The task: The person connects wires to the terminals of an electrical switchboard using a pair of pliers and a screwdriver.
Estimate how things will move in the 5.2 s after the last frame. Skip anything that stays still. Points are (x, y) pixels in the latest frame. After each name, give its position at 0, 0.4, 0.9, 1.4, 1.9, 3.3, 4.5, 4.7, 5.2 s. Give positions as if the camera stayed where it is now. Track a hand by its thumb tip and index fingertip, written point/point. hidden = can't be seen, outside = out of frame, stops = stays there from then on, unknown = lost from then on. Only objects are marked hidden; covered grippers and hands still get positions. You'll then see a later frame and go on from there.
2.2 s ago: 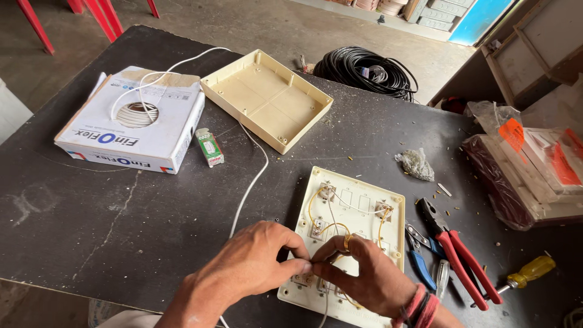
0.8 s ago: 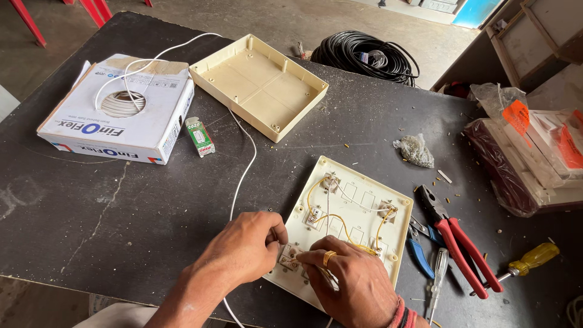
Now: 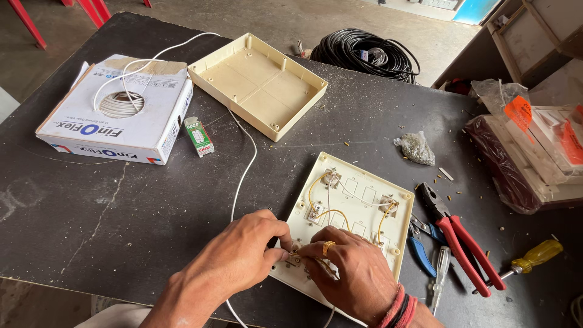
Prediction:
long white wire: (239, 187) (240, 186) (183, 199) (174, 183) (183, 177) (171, 176) (162, 173) (165, 170) (165, 167)
red-handled pliers: (455, 237) (455, 237) (455, 237) (455, 237) (455, 237) (324, 299) (308, 275) (309, 274) (315, 269)
left hand: (284, 258)/(285, 250) (292, 256)/(280, 239) (301, 262)/(296, 257) (287, 252)/(274, 254) (290, 249)/(277, 245) (287, 249)/(283, 252) (289, 243)/(283, 248) (285, 249)/(279, 246) (290, 250)/(286, 245)
right hand: (310, 266)/(300, 252) (315, 255)/(310, 239) (330, 240)/(324, 237) (334, 242)/(333, 243) (443, 251)/(460, 251) (371, 277)/(374, 268) (307, 293)/(315, 284) (302, 293)/(310, 285) (308, 287)/(321, 274)

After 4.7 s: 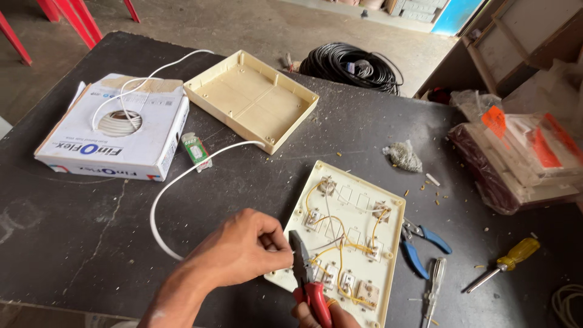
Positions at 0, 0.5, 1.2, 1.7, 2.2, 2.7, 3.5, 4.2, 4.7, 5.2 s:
cream switchboard with wiring: (339, 243) (339, 243) (339, 243) (339, 243) (348, 239) (336, 242) (353, 233) (364, 234) (357, 204) (363, 205)
long white wire: (167, 187) (167, 184) (152, 197) (158, 195) stops
red-handled pliers: (310, 282) (315, 277) (418, 259) (477, 248) (473, 254) stops
left hand: (286, 259)/(280, 256) (291, 259)/(287, 255) (267, 221)/(262, 217) (310, 253)/(306, 246) (312, 250)/(312, 256) (276, 275)/(277, 258) (292, 258)/(291, 246) (297, 249)/(297, 242) (306, 237)/(305, 232) (304, 241)/(310, 227)
right hand: (303, 303)/(310, 294) (309, 296)/(321, 282) (412, 282)/(415, 273) (464, 265)/(495, 253) (318, 287)/(322, 249) (317, 278)/(300, 266) (318, 261)/(305, 260) (319, 263)/(311, 253) (332, 242)/(321, 231) (337, 244)/(321, 234)

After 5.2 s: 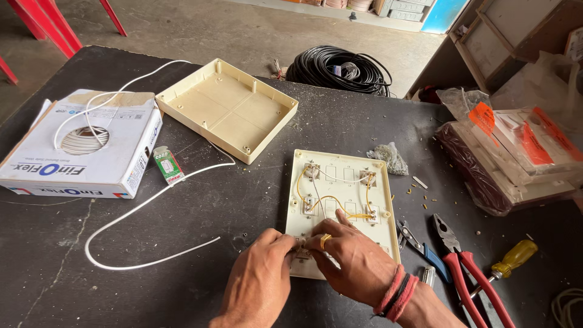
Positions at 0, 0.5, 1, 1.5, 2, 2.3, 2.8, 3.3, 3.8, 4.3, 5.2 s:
left hand: (284, 258)/(291, 241) (282, 257)/(291, 244) (285, 258)/(288, 245) (293, 260)/(288, 252) (286, 259)/(289, 247) (290, 259)/(289, 247) (295, 250)/(295, 250) (292, 264)/(296, 254) (295, 265)/(290, 260) (294, 264)/(295, 259) (291, 261)/(293, 259)
right hand: (318, 259)/(301, 249) (312, 262)/(307, 254) (303, 267)/(304, 251) (310, 271)/(302, 257) (310, 268)/(302, 256) (319, 260)/(313, 244) (317, 256)/(311, 249) (320, 269)/(311, 256) (319, 275)/(316, 261) (317, 278)/(315, 261) (316, 268)/(309, 258)

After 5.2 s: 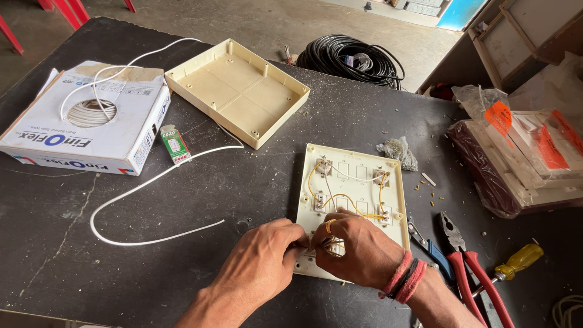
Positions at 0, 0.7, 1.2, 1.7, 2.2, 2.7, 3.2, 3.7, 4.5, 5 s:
clear tester screwdriver: (433, 269) (433, 269) (433, 269) (433, 269) (433, 269) (453, 235) (325, 233) (307, 240) (298, 244) (300, 238)
left hand: (295, 249)/(297, 247) (294, 249)/(293, 248) (291, 252)/(295, 242) (297, 251)/(296, 240) (301, 250)/(303, 240) (311, 259)/(307, 240) stops
right hand: (321, 258)/(314, 247) (320, 255)/(311, 246) (313, 255)/(308, 243) (313, 251)/(309, 238) (409, 256)/(429, 233) (452, 248)/(473, 205) (328, 244)/(338, 200) (322, 254)/(316, 213) (314, 253)/(303, 222) (319, 242)/(306, 205)

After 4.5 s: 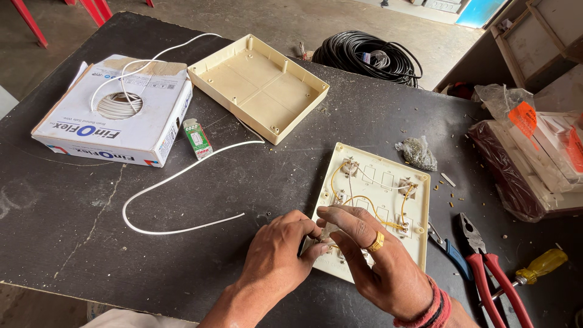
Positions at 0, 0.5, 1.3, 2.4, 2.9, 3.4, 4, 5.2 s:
right hand: (335, 244)/(327, 214) (339, 235)/(329, 197) (336, 234)/(330, 194) (328, 242)/(323, 198) (325, 244)/(323, 204) (328, 241)/(321, 200) (334, 241)/(325, 201) (329, 242)/(323, 197)

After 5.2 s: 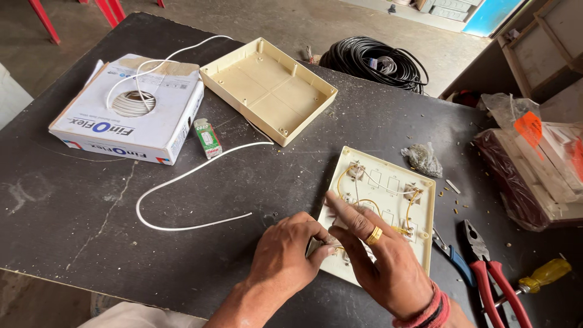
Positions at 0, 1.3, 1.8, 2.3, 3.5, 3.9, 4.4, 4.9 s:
cream switchboard with wiring: (376, 220) (375, 223) (365, 214) (351, 207) stops
clear tester screwdriver: (335, 228) (457, 223) (455, 253) (453, 279) (453, 279) (453, 279) (453, 279) hidden
blue-handled wire stripper: (451, 253) (451, 253) (451, 253) (451, 253) (451, 253) (440, 233) (495, 186) (438, 234)
left hand: (332, 250)/(322, 240) (333, 248)/(327, 240) (329, 247)/(319, 240) (342, 243)/(338, 234) (347, 253)/(345, 231) (343, 235)/(341, 230) (339, 234)/(335, 231) (334, 230)/(333, 230)
right hand: (336, 241)/(332, 196) (442, 211)/(447, 183) (412, 240)/(423, 223) (426, 229)/(426, 212) (424, 231)/(433, 225) (427, 235)/(438, 228) (476, 188)/(479, 186) (391, 243)/(388, 252)

